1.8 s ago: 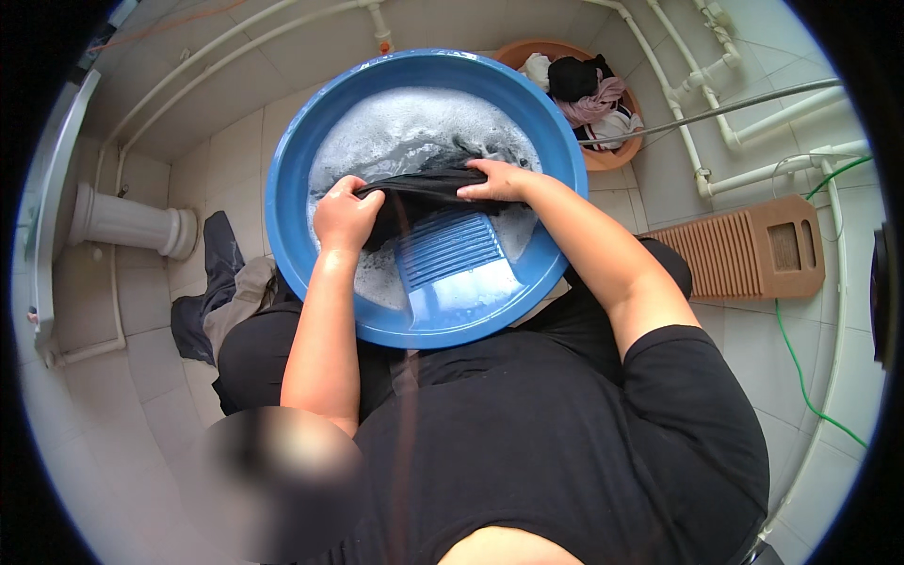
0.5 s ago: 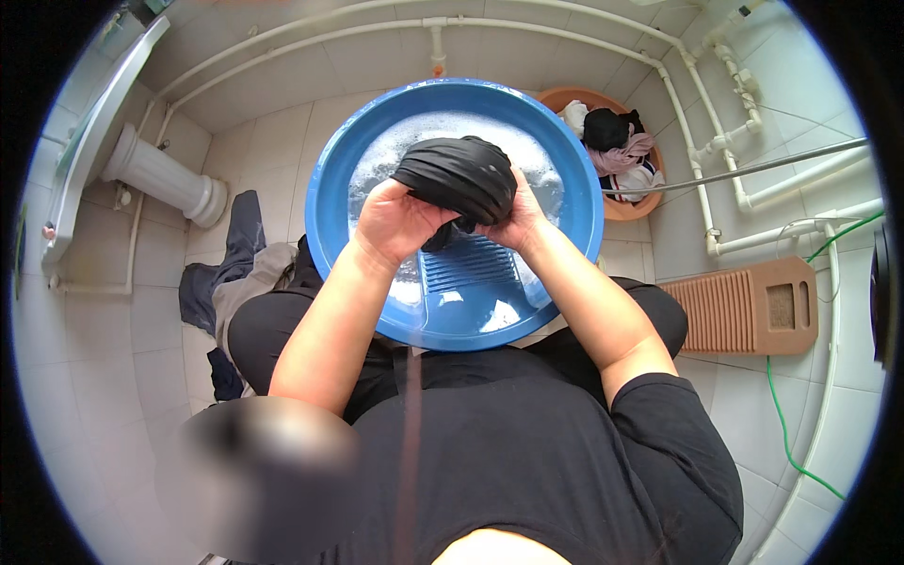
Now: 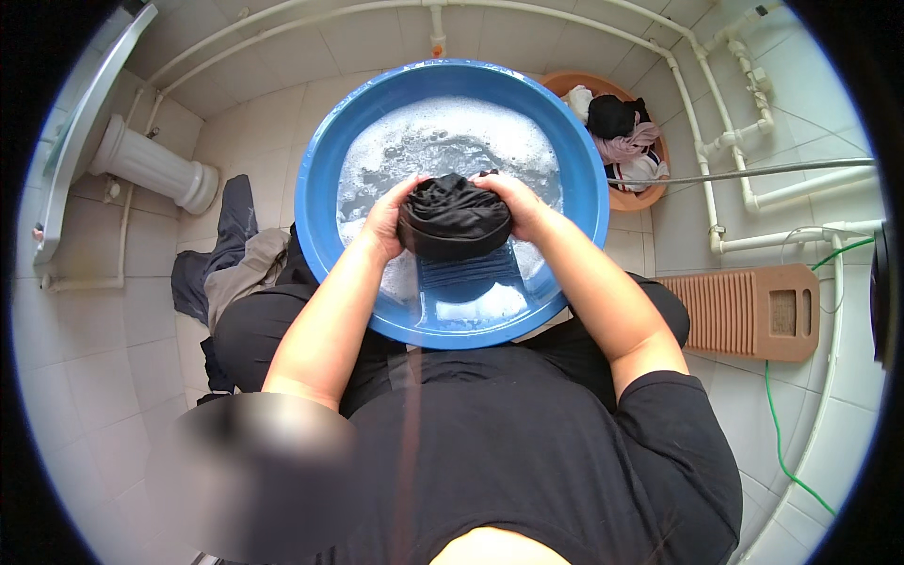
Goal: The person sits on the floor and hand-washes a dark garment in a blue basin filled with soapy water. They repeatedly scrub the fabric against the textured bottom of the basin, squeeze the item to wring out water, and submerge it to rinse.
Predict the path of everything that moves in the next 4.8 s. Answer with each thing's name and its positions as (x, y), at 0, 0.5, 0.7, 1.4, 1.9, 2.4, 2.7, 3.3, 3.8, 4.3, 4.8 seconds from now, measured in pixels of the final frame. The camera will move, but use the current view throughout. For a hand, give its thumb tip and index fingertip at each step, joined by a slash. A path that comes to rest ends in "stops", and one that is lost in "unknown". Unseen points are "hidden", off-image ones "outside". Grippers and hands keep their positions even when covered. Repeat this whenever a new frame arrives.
wet black garment: (453, 216) (460, 242) (458, 246) (454, 238) (462, 248) (467, 258) (457, 241) (461, 254) (455, 215) (420, 159) (430, 134)
left hand: (414, 177)/(435, 186) (453, 215)/(446, 206) (450, 220)/(450, 219) (446, 197)/(438, 203) (452, 226)/(448, 227) (458, 240)/(453, 243) (442, 209)/(440, 208) (470, 250)/(454, 252) (401, 184)/(406, 203) (420, 201)/(405, 193) (425, 204)/(411, 193)
right hand: (473, 180)/(463, 190) (461, 229)/(468, 219) (449, 231)/(462, 232) (447, 208)/(459, 207) (452, 239)/(467, 230) (458, 262)/(473, 251) (452, 227)/(459, 204) (458, 268)/(463, 249) (472, 175)/(470, 196) (456, 181)/(449, 147) (484, 162)/(489, 152)

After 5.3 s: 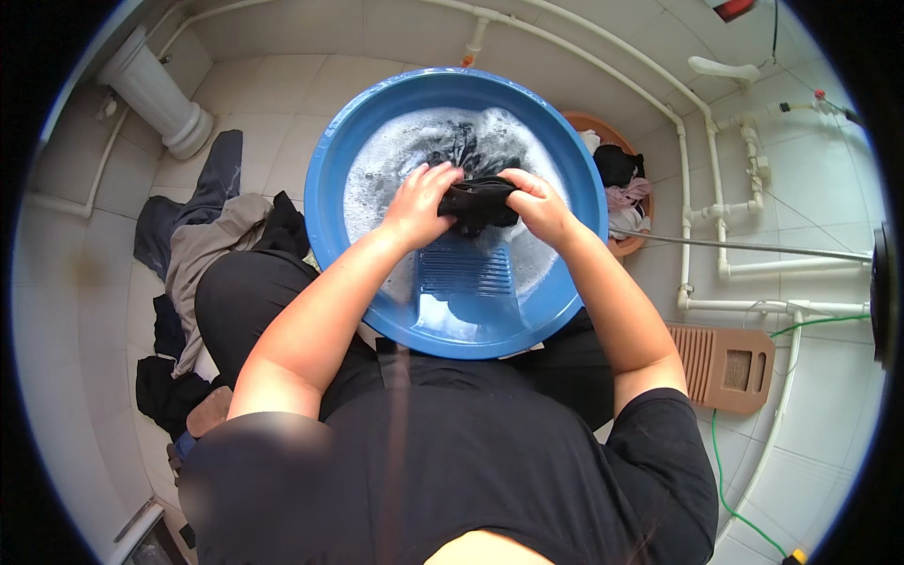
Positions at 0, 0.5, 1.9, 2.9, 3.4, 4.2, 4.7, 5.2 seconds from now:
wet black garment: (477, 201) (469, 213) (452, 205) (450, 226) (463, 213) (453, 237) (467, 208) (458, 201)
left hand: (451, 210)/(455, 175) (423, 160)/(454, 167) (442, 202)/(438, 197) (439, 175)/(460, 195) (431, 174)/(441, 176) (441, 181)/(462, 191) (457, 190)/(436, 159) (425, 208)/(420, 187)
right hand: (510, 199)/(491, 191) (510, 177)/(515, 168) (495, 211)/(512, 197) (446, 215)/(455, 204) (500, 200)/(512, 190) (437, 202)/(445, 205) (512, 183)/(524, 166) (496, 202)/(508, 194)

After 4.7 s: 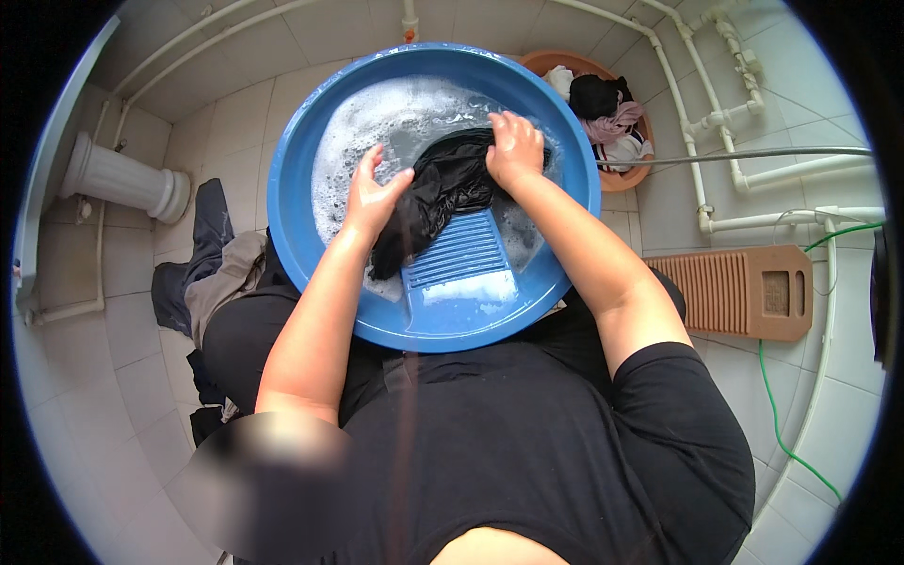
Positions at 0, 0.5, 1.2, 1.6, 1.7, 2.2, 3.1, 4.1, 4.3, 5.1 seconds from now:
wet black garment: (441, 186) (428, 183) (424, 160) (450, 212) (452, 212) (444, 235) (442, 244) (429, 230) (440, 238) (441, 236)
left hand: (415, 175)/(389, 150) (394, 202)/(384, 182) (345, 151)/(387, 128) (410, 178)/(419, 172) (425, 189)/(417, 186) (433, 228)/(427, 205) (432, 220)/(424, 211) (413, 189)/(414, 183) (429, 231)/(427, 223) (418, 183)/(425, 195)
right hand: (479, 146)/(486, 125) (468, 171)/(482, 158) (481, 140)/(445, 138) (464, 166)/(450, 185) (471, 159)/(470, 174) (444, 240)/(451, 234) (446, 229)/(457, 210) (422, 194)/(435, 183) (438, 240)/(446, 221) (435, 212)/(440, 198)

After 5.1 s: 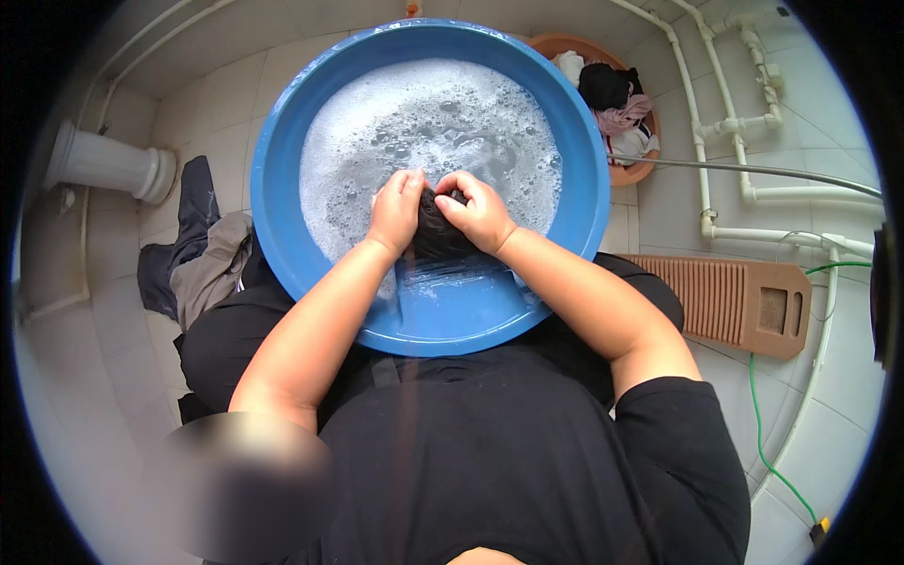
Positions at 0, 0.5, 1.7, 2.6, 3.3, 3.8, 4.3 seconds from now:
wet black garment: (438, 230) (438, 225) (413, 146) (445, 172) (446, 209) (439, 222) (435, 218)
left hand: (416, 172)/(422, 184) (391, 190)/(393, 200) (403, 168)/(380, 145) (371, 167)/(416, 137) (405, 171)/(426, 169) (420, 177)/(411, 177) (416, 170)/(407, 151)
right hand: (434, 206)/(438, 190) (424, 196)/(432, 171) (445, 150)/(459, 128) (481, 110)/(434, 124) (449, 167)/(451, 183) (441, 180)/(456, 177) (435, 180)/(452, 168)

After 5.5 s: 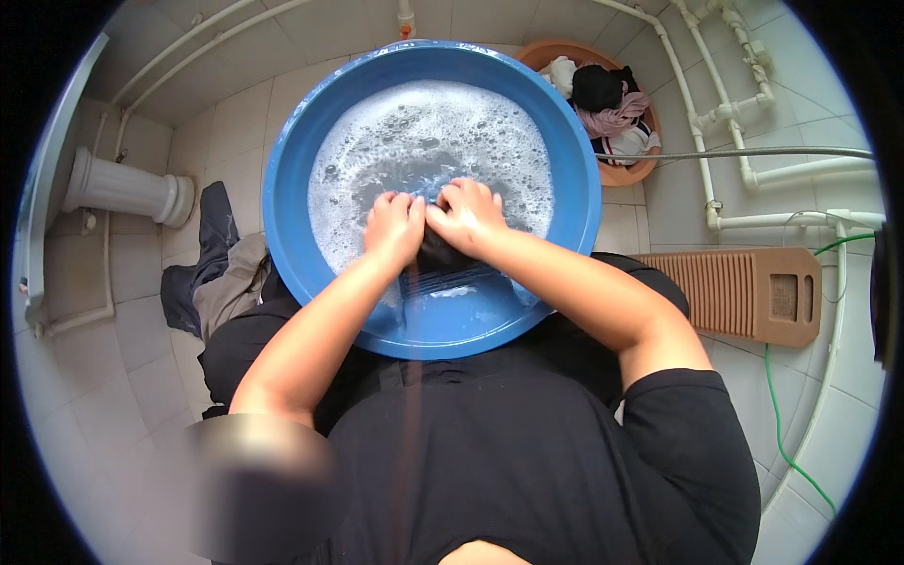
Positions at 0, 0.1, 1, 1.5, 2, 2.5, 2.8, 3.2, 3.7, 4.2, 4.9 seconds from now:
wet black garment: (441, 247) (449, 256) (455, 288) (456, 256) (399, 161) (404, 145) (393, 143) (452, 223) (446, 223) (448, 240) (444, 234)
left hand: (419, 202)/(407, 201) (437, 240)/(429, 232) (441, 260)/(439, 261) (426, 205)/(431, 218) (374, 204)/(357, 177) (362, 199)/(354, 191) (374, 173)/(380, 137) (399, 265)/(447, 201) (399, 181)/(415, 180) (438, 194)/(427, 200) (425, 195)/(419, 193)
right hand: (429, 210)/(445, 211) (447, 251)/(462, 245) (444, 284)/(446, 267) (445, 210)/(445, 216) (454, 214)/(459, 206) (444, 226)/(448, 216) (456, 185)/(456, 185) (486, 146)/(447, 161) (451, 181)/(468, 173) (442, 194)/(452, 202) (437, 195)/(458, 192)

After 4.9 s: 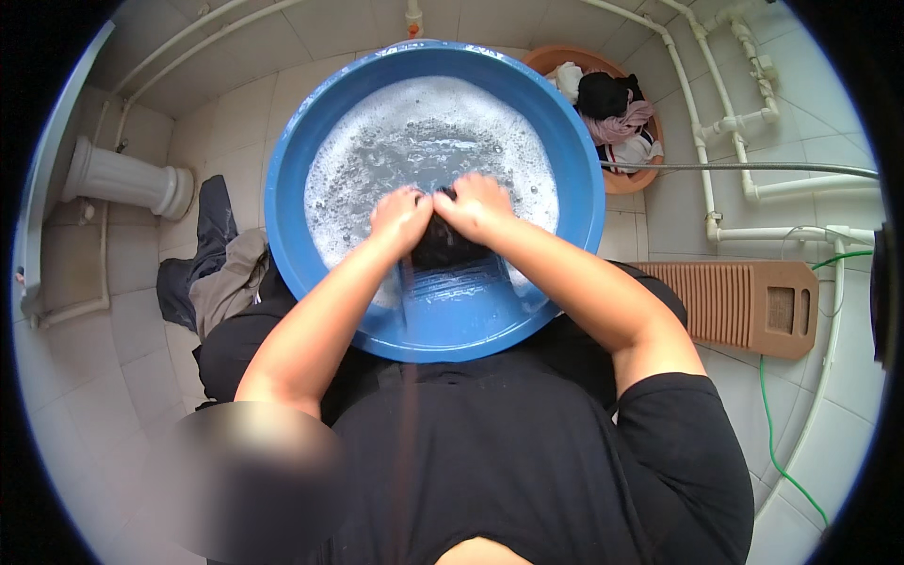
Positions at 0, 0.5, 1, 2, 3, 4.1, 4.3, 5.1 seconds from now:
wet black garment: (445, 239) (441, 240) (447, 240) (458, 310) (438, 209) (426, 163) (395, 177) (428, 184)
left hand: (427, 199)/(420, 196) (425, 201)/(417, 197) (434, 198)/(419, 187) (451, 280)/(447, 279) (361, 159)/(339, 187) (408, 208)/(408, 188) (446, 199)/(451, 198) (361, 143)/(384, 154)
right hand: (440, 199)/(460, 197) (438, 196)/(449, 195) (438, 199)/(446, 196) (452, 285)/(460, 279) (503, 156)/(507, 148) (491, 162)/(493, 141) (500, 208)/(479, 172) (458, 172)/(452, 179)

